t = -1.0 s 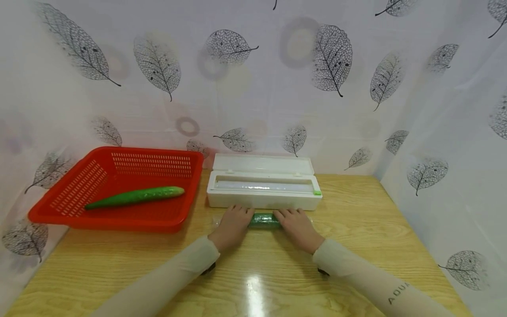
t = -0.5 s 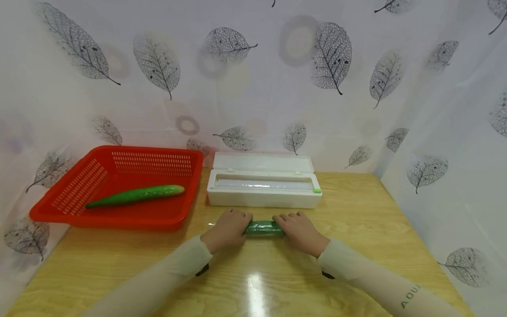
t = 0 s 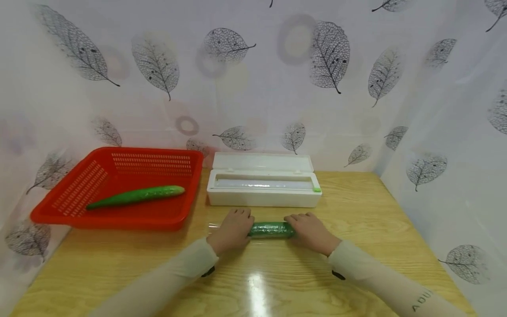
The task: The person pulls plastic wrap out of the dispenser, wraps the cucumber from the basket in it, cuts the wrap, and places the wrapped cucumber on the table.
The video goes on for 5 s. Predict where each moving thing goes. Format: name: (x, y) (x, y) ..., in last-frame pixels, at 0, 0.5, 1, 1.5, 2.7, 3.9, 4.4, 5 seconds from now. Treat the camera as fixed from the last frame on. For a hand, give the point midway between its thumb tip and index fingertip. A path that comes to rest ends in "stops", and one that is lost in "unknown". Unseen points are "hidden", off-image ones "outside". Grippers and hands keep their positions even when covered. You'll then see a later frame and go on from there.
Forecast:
left hand: (250, 232) (249, 233) (250, 233) (248, 232) (248, 230) (234, 226) (228, 237) (229, 235)
right hand: (288, 232) (306, 230) (309, 227) (304, 230) (307, 229) (288, 230) (288, 230) (288, 234)

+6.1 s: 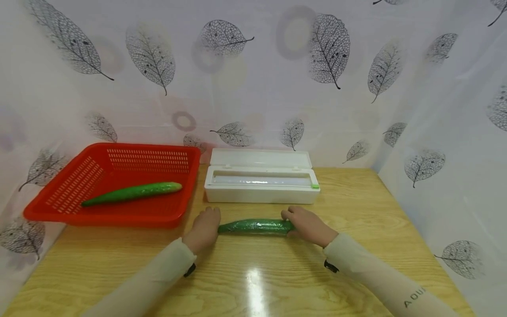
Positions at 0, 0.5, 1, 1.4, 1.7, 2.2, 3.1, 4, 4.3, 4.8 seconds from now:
left hand: (215, 224) (217, 226) (218, 222) (221, 226) (221, 225) (222, 226) (223, 225) (228, 222) (228, 223) (240, 226)
right hand: (286, 230) (285, 230) (285, 227) (299, 226) (302, 228) (301, 229) (300, 226) (300, 226) (300, 225) (286, 226)

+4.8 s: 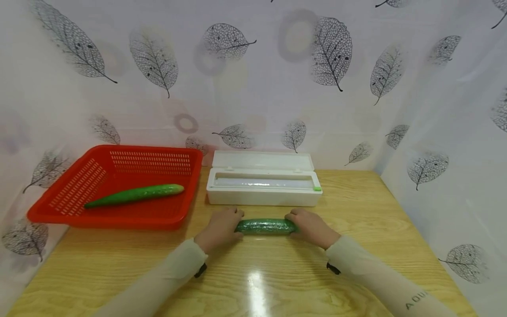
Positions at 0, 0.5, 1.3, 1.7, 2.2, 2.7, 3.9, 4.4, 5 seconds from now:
green cucumber in plastic wrap: (266, 226) (267, 226) (265, 227) (270, 226) (312, 225) (365, 219) (358, 202) (358, 201) (362, 204)
left hand: (242, 228) (246, 229) (224, 203) (194, 199) (186, 198) (186, 197) (187, 197) (187, 197) (202, 192)
right hand: (288, 228) (289, 229) (274, 228) (281, 228) (325, 230) (377, 224) (366, 208) (365, 207) (350, 191)

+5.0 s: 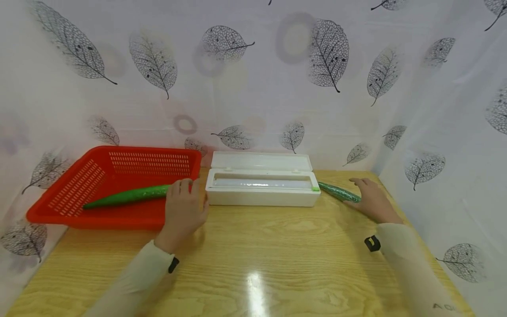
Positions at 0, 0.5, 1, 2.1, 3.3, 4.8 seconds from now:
left hand: (201, 192) (243, 191) (245, 190) (245, 185) (221, 176) (219, 172)
right hand: (348, 191) (297, 192) (286, 192) (283, 187) (301, 180) (308, 172)

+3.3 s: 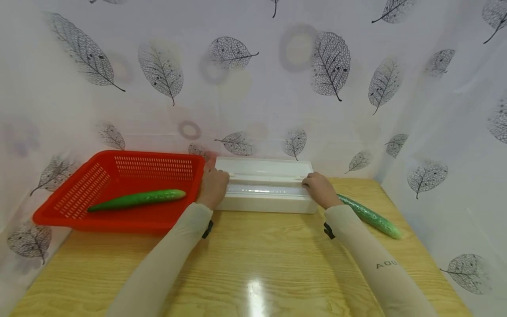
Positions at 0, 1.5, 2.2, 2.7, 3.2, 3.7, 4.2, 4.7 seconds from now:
left hand: (224, 181) (222, 177) (222, 175) (219, 181) (219, 184) (218, 191) (217, 193) (216, 195)
right hand: (303, 186) (310, 179) (315, 177) (316, 181) (319, 184) (321, 189) (322, 192) (324, 198)

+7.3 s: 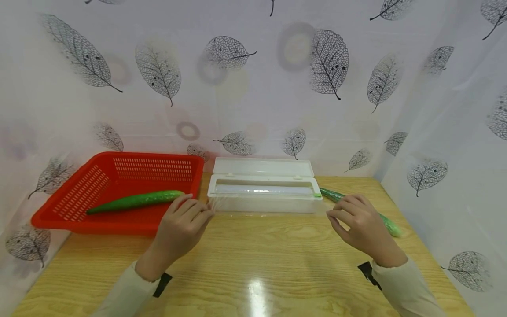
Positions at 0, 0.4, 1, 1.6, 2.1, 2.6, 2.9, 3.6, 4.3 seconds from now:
clear plastic wrap: (268, 203) (268, 205) (268, 207) (267, 216) (266, 232) stops
left hand: (211, 213) (210, 214) (209, 217) (208, 238) (211, 265) (212, 270) (215, 269) (220, 261) (189, 218)
right hand: (329, 217) (331, 219) (332, 222) (331, 240) (323, 266) (312, 269) (311, 272) (308, 259) (314, 189)

